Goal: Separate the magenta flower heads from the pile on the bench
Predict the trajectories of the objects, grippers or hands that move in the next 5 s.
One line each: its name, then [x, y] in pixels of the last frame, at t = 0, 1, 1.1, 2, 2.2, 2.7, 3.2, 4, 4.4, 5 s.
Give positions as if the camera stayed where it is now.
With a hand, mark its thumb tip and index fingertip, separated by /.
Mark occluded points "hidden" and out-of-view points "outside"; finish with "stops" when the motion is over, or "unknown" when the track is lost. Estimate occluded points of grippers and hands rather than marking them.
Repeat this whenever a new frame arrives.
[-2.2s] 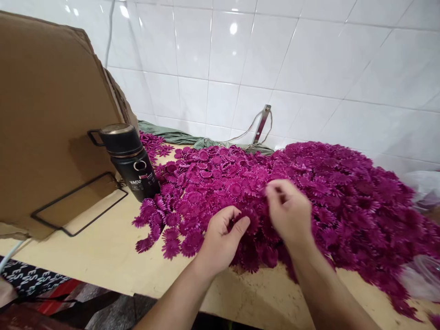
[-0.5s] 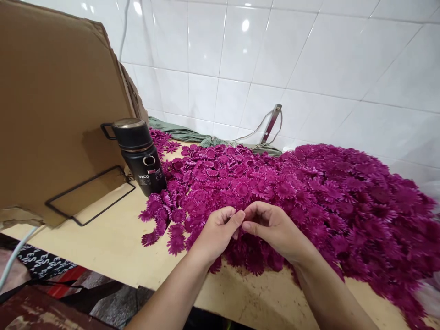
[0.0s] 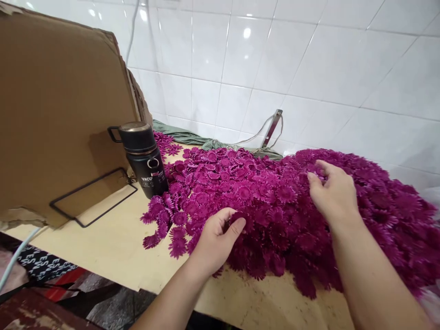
stack of magenta flower heads: [238, 221] [247, 216] [249, 218] [260, 212] [255, 212] [256, 215] [262, 226] [310, 259] [296, 260] [289, 274]
left hand: [250, 220]/[244, 230] [252, 213]/[240, 229] [251, 216]/[240, 233] [239, 214]/[242, 219] [247, 217]/[249, 209] [248, 218]/[256, 211] [261, 227]/[268, 225] [241, 190]/[242, 183] [296, 255]/[300, 251] [249, 212]/[252, 221]
right hand: [307, 176]/[305, 169] [257, 205]/[255, 211] [282, 187]/[278, 191] [255, 213]/[257, 223] [259, 209]/[266, 225] [257, 213]/[252, 218] [267, 220]/[279, 244] [308, 255]/[300, 256] [297, 246]/[296, 264] [284, 266]/[289, 283]

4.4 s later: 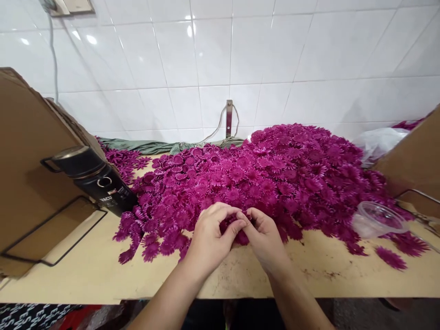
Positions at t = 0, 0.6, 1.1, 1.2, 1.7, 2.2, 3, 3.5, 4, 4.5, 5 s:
stack of magenta flower heads: [241, 225] [233, 238] [238, 224] [236, 223] [233, 225] [231, 226] [242, 223] [241, 226] [233, 253] [252, 225] [252, 225]
left hand: [241, 221]/[245, 217] [203, 198]/[206, 205] [232, 219]/[239, 223] [230, 217]/[236, 220] [192, 196]/[194, 203] [212, 207]/[216, 216] [234, 226]/[238, 220] [235, 224]/[238, 226] [198, 198]/[202, 205] [223, 217]/[228, 211] [243, 223]/[246, 230]
right hand: [237, 213]/[245, 228] [226, 232]/[236, 244] [241, 219]/[238, 232] [240, 221]/[236, 229] [236, 243]/[236, 262] [230, 232]/[231, 246] [240, 222]/[239, 226] [240, 220]/[241, 237] [233, 247]/[246, 267] [250, 227]/[251, 233] [257, 225]/[253, 232]

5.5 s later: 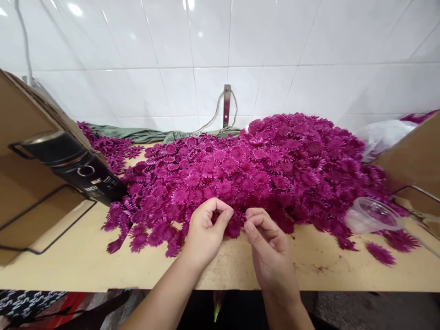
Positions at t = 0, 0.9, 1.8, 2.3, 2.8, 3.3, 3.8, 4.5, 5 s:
stack of magenta flower heads: [239, 218] [209, 206] [240, 227] [238, 225] [246, 216] [227, 215] [234, 218] [258, 211] [241, 222]
left hand: [230, 210]/[231, 217] [210, 202]/[206, 207] [247, 218]/[236, 229] [245, 213]/[230, 233] [248, 204]/[228, 223] [236, 214]/[233, 214] [237, 216]/[217, 231] [191, 208]/[197, 200] [239, 225]/[240, 228]
right hand: [246, 224]/[246, 233] [277, 207]/[278, 221] [245, 235]/[244, 221] [238, 226]/[237, 232] [259, 205]/[256, 211] [285, 203]/[285, 197] [232, 223]/[229, 219] [255, 210]/[257, 208] [239, 216]/[242, 233]

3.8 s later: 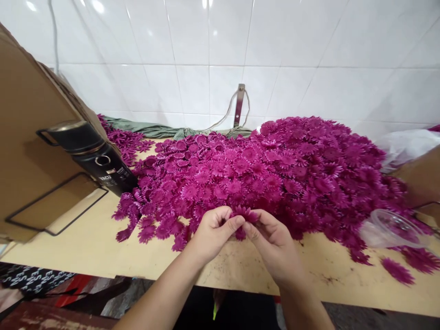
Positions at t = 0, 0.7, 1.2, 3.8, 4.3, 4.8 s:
stack of magenta flower heads: [245, 218] [269, 214] [251, 224] hidden hidden hidden
magenta flower head: hidden hidden hidden [127, 203] [113, 199] [121, 200]
left hand: [249, 217]/[227, 230] [202, 205]/[208, 197] [250, 226]/[250, 229] [128, 206]/[127, 198] [120, 199]/[115, 198] [122, 196]/[124, 202]
right hand: [244, 223]/[240, 219] [267, 212]/[268, 211] [250, 217]/[251, 235] unknown

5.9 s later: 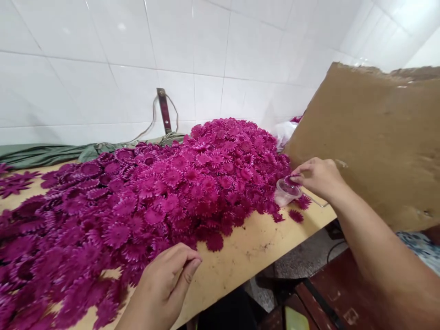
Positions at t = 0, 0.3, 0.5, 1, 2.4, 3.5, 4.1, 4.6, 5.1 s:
stack of magenta flower heads: hidden hidden hidden hidden [185, 213] [198, 217] [194, 216] [198, 225] [191, 222]
left hand: [196, 264]/[200, 273] [189, 265]/[193, 274] [191, 266]/[194, 276] [202, 237]/[208, 234] [188, 216]/[189, 213] [172, 205]/[180, 194] [192, 214]/[199, 212] [150, 205]/[155, 187] [197, 223]/[201, 210]
right hand: [291, 177]/[294, 179] [276, 186]/[285, 191] [281, 194]/[287, 195] [249, 186]/[247, 189] [181, 208]/[191, 222] [191, 214]/[193, 213] [192, 208]/[192, 218] [191, 221]/[192, 227] [192, 212]/[182, 205]

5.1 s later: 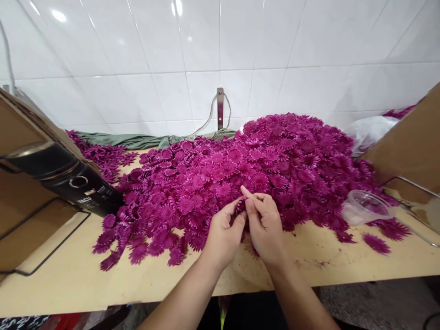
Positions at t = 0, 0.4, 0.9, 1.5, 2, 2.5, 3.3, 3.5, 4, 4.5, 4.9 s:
stack of magenta flower heads: [244, 209] [237, 220] [235, 215] [244, 226] [243, 214] [240, 219] [240, 221] [243, 216] [244, 213] [239, 215] [243, 215]
left hand: [251, 211]/[254, 200] [249, 219]/[243, 221] [241, 204]/[232, 222] [250, 226]/[245, 239] [249, 213]/[241, 230] [248, 215]/[243, 223] [244, 218]/[242, 223] [246, 215]/[241, 223] [250, 214]/[243, 222] [246, 208]/[238, 221] [252, 215]/[245, 220]
right hand: [247, 201]/[236, 193] [290, 166]/[285, 163] [234, 220]/[230, 206] [285, 173]/[281, 172] [245, 216]/[240, 218] [269, 189]/[267, 178] [280, 175]/[278, 163] [254, 198]/[250, 191] [249, 204]/[246, 208] [270, 187]/[262, 183] [245, 206]/[242, 210]

